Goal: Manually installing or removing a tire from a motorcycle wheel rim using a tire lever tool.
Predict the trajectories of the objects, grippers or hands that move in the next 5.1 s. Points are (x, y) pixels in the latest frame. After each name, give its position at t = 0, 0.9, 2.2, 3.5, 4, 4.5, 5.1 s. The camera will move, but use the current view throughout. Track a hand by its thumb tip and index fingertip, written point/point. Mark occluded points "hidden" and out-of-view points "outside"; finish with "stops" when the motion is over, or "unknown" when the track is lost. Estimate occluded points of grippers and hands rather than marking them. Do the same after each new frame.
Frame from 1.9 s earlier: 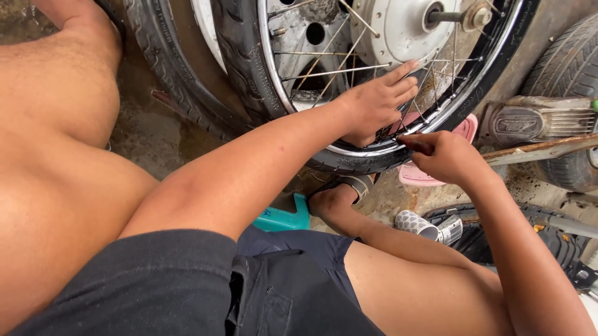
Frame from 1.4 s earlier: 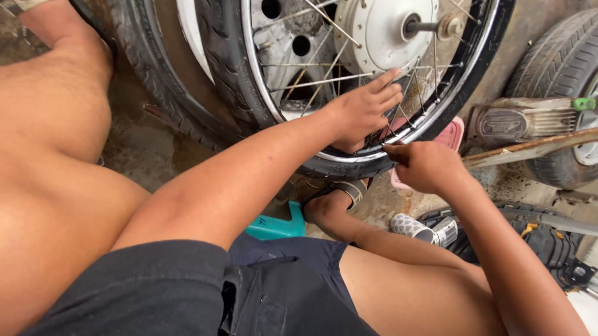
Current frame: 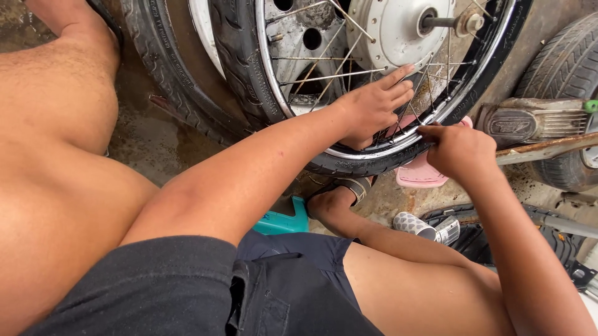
spoked motorcycle wheel with white hub: (385, 17) (389, 19) (377, 13) (385, 3) (391, 17) (395, 14) (395, 14)
small folded reddish-brown sandpaper piece: (429, 136) (419, 139) (508, 141) (483, 94) (410, 151) (357, 145) (364, 144)
left hand: (373, 142)/(384, 113) (376, 141)/(388, 110) (369, 144)/(395, 114) (340, 173)/(358, 136) (320, 155)/(330, 121) (312, 133)/(298, 104) (312, 134)/(298, 105)
right hand: (436, 146)/(420, 128) (416, 149)/(402, 141) (499, 149)/(494, 129) (469, 108)/(478, 117) (410, 165)/(398, 148) (351, 164)/(347, 140) (334, 155)/(348, 138)

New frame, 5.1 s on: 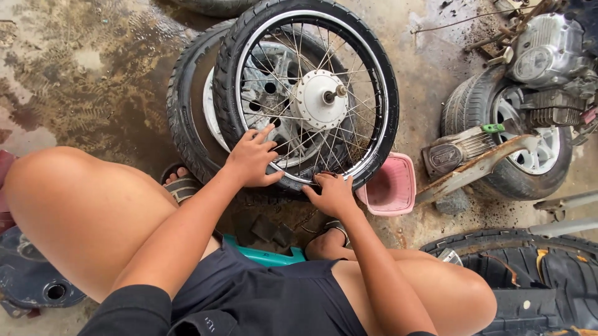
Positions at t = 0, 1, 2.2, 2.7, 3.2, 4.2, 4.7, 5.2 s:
spoked motorcycle wheel with white hub: (312, 99) (312, 99) (312, 98) (312, 106) (305, 96) (276, 115) stops
small folded reddish-brown sandpaper piece: (324, 177) (326, 176) (344, 164) (381, 153) (414, 143) (395, 135) (383, 138) (369, 153)
left hand: (284, 174)/(272, 159) (285, 173)/(270, 161) (248, 106)/(222, 71) (244, 67)/(216, 62) (213, 60)/(205, 65) (173, 94)/(166, 99) (176, 96)/(166, 97) (216, 101)/(189, 68)
right hand: (303, 187)/(314, 178) (309, 172)/(312, 177) (339, 164)/(333, 168) (402, 143)/(394, 138) (405, 128)/(407, 132) (385, 130)/(389, 129) (375, 137)/(377, 133) (356, 154)/(359, 145)

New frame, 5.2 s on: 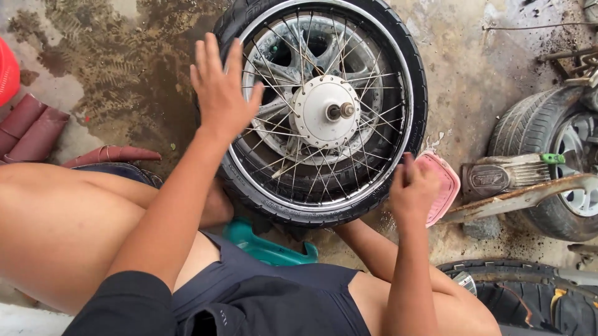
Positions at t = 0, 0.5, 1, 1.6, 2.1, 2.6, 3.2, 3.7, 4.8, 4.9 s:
small folded reddish-brown sandpaper piece: (414, 168) (317, 201) (319, 202) (324, 204) (307, 199) (291, 194) (284, 184) (287, 182) (296, 189) (293, 190)
left hand: (260, 83)/(236, 40) (271, 156)/(265, 125) (270, 150)/(266, 124) (286, 208)/(296, 196) (272, 204)/(287, 192) (257, 208)/(273, 159) (222, 119)/(209, 126) (227, 129)/(206, 139) (229, 131)/(210, 138) (228, 136)/(210, 145)
right hand: (399, 166)/(404, 157) (301, 213)/(312, 205) (301, 226)/(317, 203) (316, 211)/(323, 205) (298, 200)/(305, 201) (278, 224)/(294, 206) (273, 185)/(287, 199) (277, 179)/(286, 200) (283, 191)/(296, 220) (285, 191)/(295, 221)

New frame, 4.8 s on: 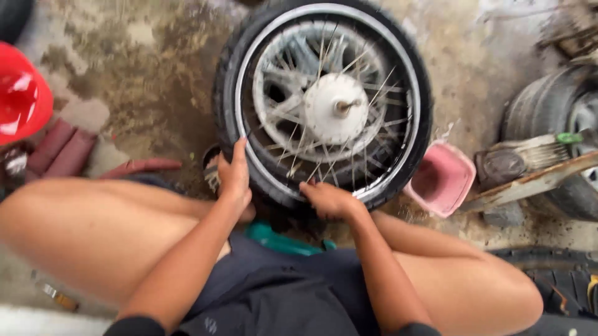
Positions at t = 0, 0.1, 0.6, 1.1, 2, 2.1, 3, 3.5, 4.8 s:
right hand: (299, 184)/(313, 213) (301, 185)/(312, 214) (295, 190)/(309, 214) (290, 187)/(307, 204) (293, 184)/(305, 198) (292, 180)/(302, 188) (293, 182)/(305, 196) stops

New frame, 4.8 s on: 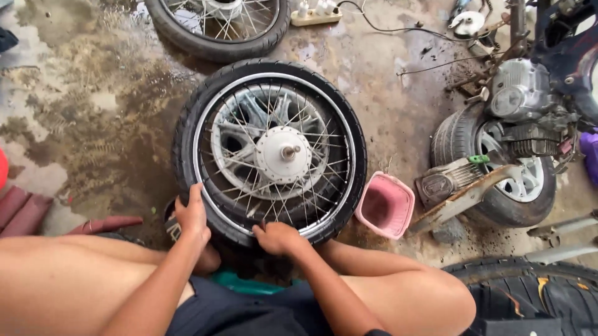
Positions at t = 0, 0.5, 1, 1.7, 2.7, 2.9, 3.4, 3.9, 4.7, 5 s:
small folded reddish-brown sandpaper piece: (262, 225) (261, 224) (258, 229) (257, 228) (267, 224) (271, 225) (278, 232) (282, 231) stops
left hand: (204, 178)/(183, 189) (200, 181)/(185, 191) (201, 182)/(185, 193) (202, 182)/(186, 193) (208, 194)/(193, 206) (210, 199)/(198, 212) (211, 202)/(212, 210) (212, 196)/(206, 208) (214, 200)/(207, 206) (213, 200)/(204, 209)
right hand: (253, 225)/(268, 237) (254, 226)/(268, 236) (247, 231)/(265, 243) (248, 229)/(263, 240) (258, 226)/(274, 239) (262, 227)/(279, 239) (267, 234)/(286, 251) (272, 230)/(287, 243) stops

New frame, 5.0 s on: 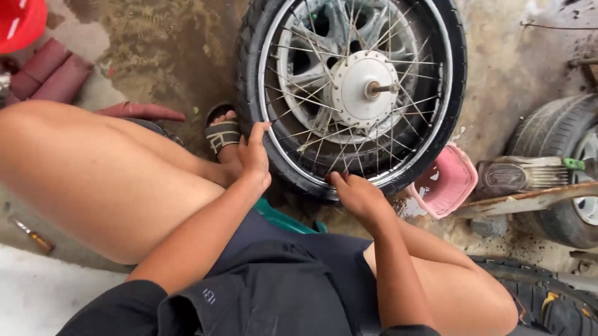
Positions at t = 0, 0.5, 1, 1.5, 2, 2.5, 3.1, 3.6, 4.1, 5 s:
spoked motorcycle wheel with white hub: (357, 90) (362, 85) (358, 88) (356, 86) (355, 86) (355, 78) (353, 86) stops
small folded reddish-brown sandpaper piece: (342, 175) (336, 172) (331, 178) (359, 171) (340, 179) (335, 175) stops
right hand: (330, 171)/(340, 193) (324, 166)/(336, 185) (321, 174)/(335, 194) (354, 168)/(354, 200) (325, 176)/(338, 199) (320, 173)/(333, 195) (322, 168)/(332, 186) (319, 167)/(331, 190) (310, 179)/(331, 191) (319, 174)/(331, 189)

